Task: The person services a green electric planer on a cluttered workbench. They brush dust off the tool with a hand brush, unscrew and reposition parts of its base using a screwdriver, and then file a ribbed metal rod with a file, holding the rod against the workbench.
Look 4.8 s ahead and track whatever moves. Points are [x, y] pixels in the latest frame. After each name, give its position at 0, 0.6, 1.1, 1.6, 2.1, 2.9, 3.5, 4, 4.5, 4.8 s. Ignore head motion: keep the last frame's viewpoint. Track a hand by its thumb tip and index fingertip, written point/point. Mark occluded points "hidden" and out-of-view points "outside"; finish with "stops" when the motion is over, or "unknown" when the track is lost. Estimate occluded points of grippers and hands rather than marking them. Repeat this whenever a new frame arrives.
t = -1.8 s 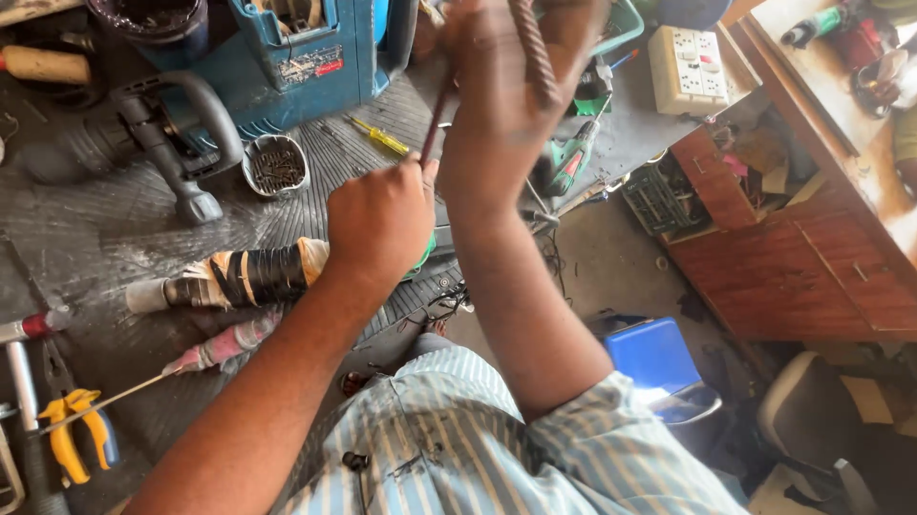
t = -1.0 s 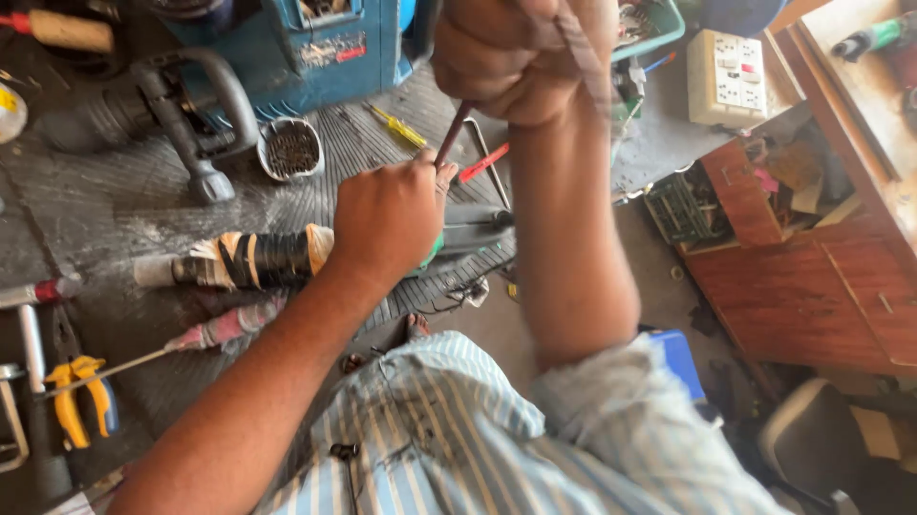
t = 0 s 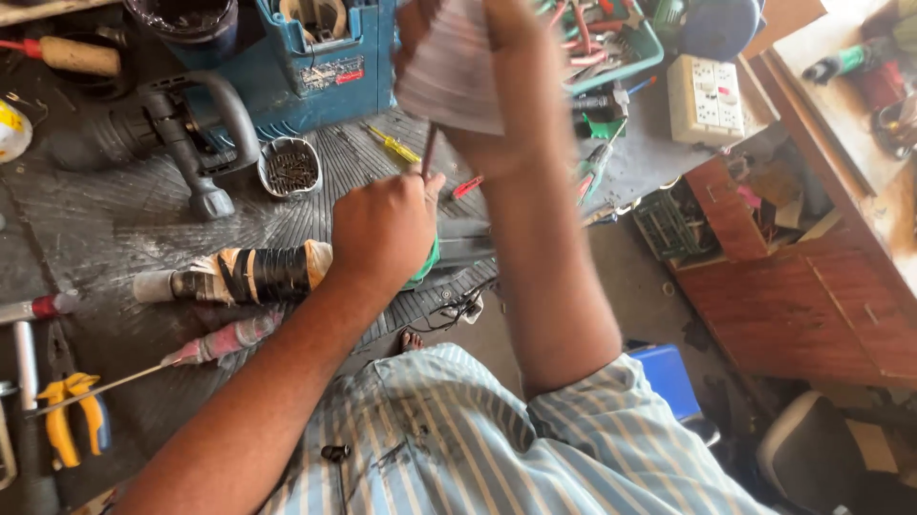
red T-handle wrench with ribbed rebar crossbar: [444, 86] [464, 98] [455, 105] [497, 84] [542, 41] [484, 32] [492, 12] [462, 42] [492, 31] [451, 64]
left hand: [438, 190]/[423, 190] [442, 189]/[428, 182] [446, 189]/[425, 165] unknown
right hand: outside/[488, 50] outside/[477, 33] outside/[480, 67] [537, 53]/[463, 82] [546, 49]/[489, 87] [506, 49]/[460, 95] [498, 151]/[561, 59] outside outside outside

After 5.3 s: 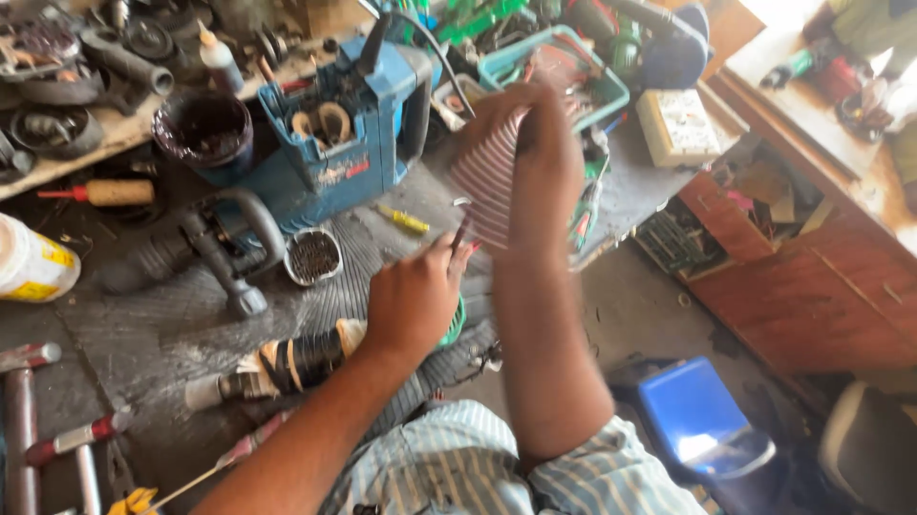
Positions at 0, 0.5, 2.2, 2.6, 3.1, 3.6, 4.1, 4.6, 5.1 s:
red T-handle wrench with ribbed rebar crossbar: [490, 172] [469, 151] [525, 124] [541, 82] [510, 104] [516, 95] [418, 170] [443, 164] [424, 180]
left hand: [463, 255]/[454, 242] [461, 246]/[451, 244] [723, 244]/[705, 215] [679, 283]/[662, 264] [476, 185]/[469, 167] [478, 206]/[476, 201] [442, 243]/[435, 217] stops
right hand: [567, 73]/[516, 136] [515, 32]/[496, 78] [606, 98]/[542, 84] [568, 2]/[521, 59] outside/[529, 58] outside/[521, 19] [464, 83]/[454, 118] [491, 60]/[473, 89] [486, 84]/[468, 102]

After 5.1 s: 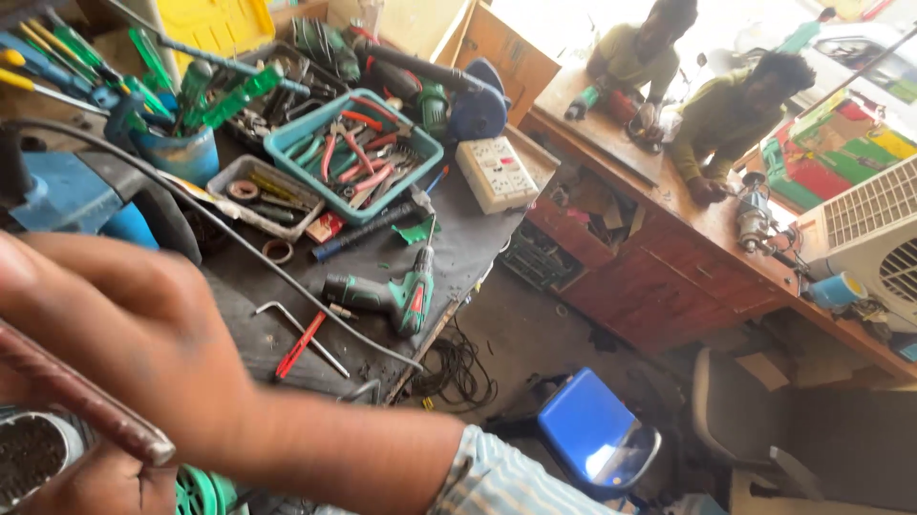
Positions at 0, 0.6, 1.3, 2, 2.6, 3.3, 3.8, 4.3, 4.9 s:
red T-handle wrench with ribbed rebar crossbar: [72, 401] [79, 376] [166, 299] [127, 335] [129, 347] [145, 342] [87, 390] outside [154, 312]
left hand: [178, 423]/[166, 395] [163, 434]/[158, 405] [193, 412]/[182, 386] [163, 437]/[167, 404] [152, 439]/[171, 398] [183, 434]/[159, 386] [176, 417]/[154, 407] [174, 425]/[153, 381] [194, 400]/[170, 375]
right hand: [44, 305]/[40, 323] [65, 348]/[67, 331] [145, 257]/[98, 279] [63, 230]/[26, 319] [78, 258]/[85, 351] [65, 427]/[85, 361] [114, 422]/[69, 374] [113, 395]/[50, 336] [121, 405]/[84, 349]

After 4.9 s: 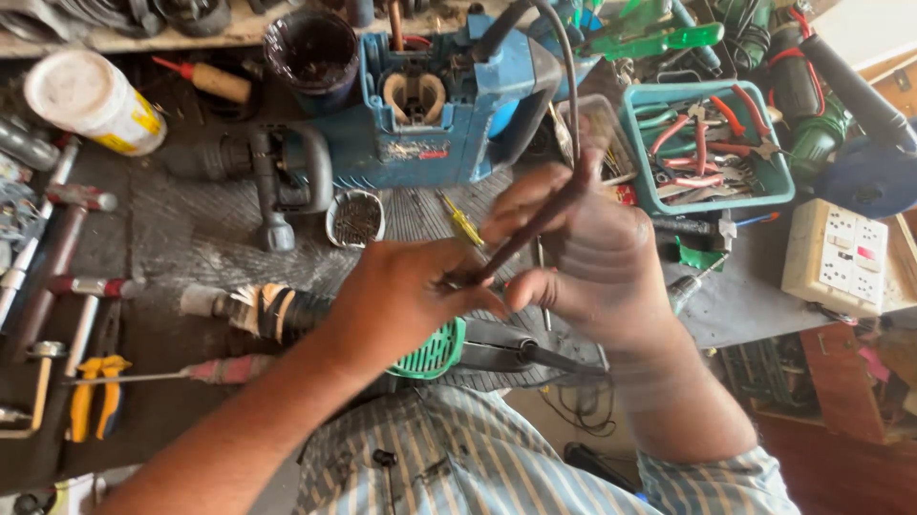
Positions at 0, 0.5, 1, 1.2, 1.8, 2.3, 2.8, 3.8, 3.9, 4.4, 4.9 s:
red T-handle wrench with ribbed rebar crossbar: [537, 225] [526, 227] [531, 205] [538, 225] [537, 245] [512, 263] [518, 272] [532, 299] [552, 295] [400, 260] [66, 325]
left hand: [501, 300]/[495, 268] [492, 298]/[493, 264] [482, 294]/[498, 270] [500, 306]/[482, 271] [480, 319]/[470, 288] [475, 324]/[498, 272] [466, 321]/[497, 282] [482, 333]/[474, 289] [471, 333]/[482, 299] [460, 292]/[450, 279] [9, 325]/[78, 307]
right hand: [497, 287]/[499, 228] [494, 275]/[498, 230] [501, 251]/[492, 217] [482, 267]/[498, 229] [492, 318]/[479, 273] [472, 313]/[462, 284] [471, 314]/[458, 284] [454, 335]/[467, 300] [451, 328]/[460, 295] [459, 308]/[446, 296] [449, 313]/[444, 307]

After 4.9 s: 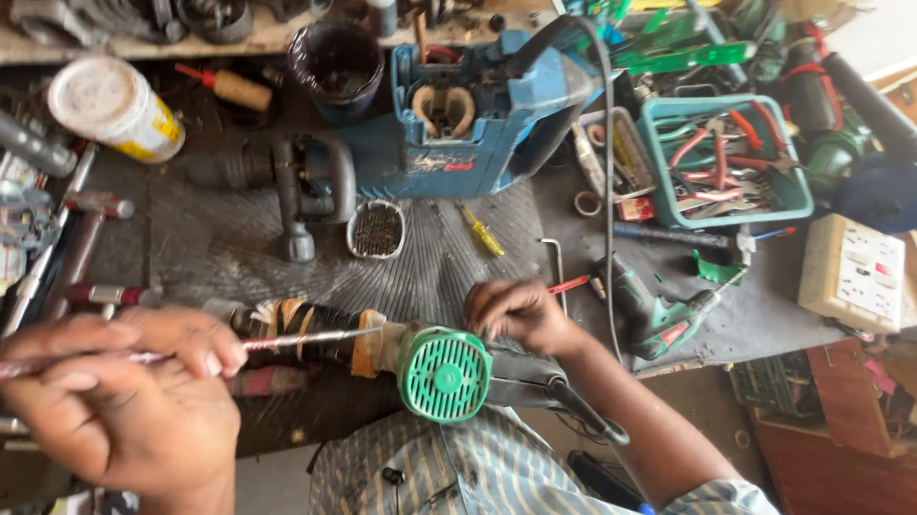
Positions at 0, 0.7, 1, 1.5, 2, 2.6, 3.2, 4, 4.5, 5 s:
red T-handle wrench with ribbed rebar crossbar: [129, 358] [142, 436] [142, 439] [278, 500] outside outside outside outside outside outside
left hand: [80, 362]/[137, 338] [243, 427]/[266, 395] [279, 426]/[297, 398] [336, 501]/[345, 458] [407, 489]/[414, 467] [379, 425]/[393, 315] [386, 399]/[393, 323] [389, 402]/[393, 317] [385, 404]/[391, 326] [390, 399]/[394, 327]
right hand: [481, 332]/[476, 326] [406, 231]/[402, 215] [493, 258]/[489, 240] [568, 304]/[577, 282] outside outside/[147, 504] [411, 426]/[436, 393] [488, 487]/outside unknown

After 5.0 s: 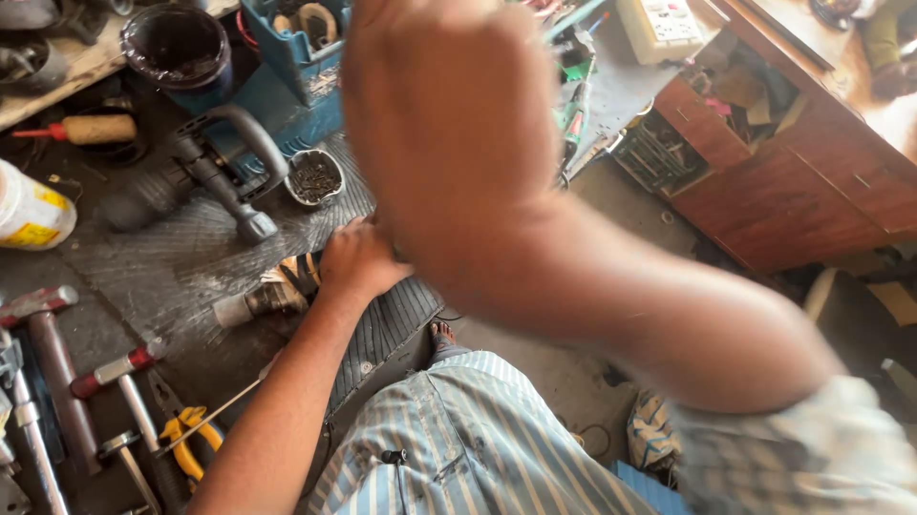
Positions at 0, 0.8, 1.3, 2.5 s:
red T-handle wrench with ribbed rebar crossbar: [463, 138] [492, 147] [464, 146] [497, 160]

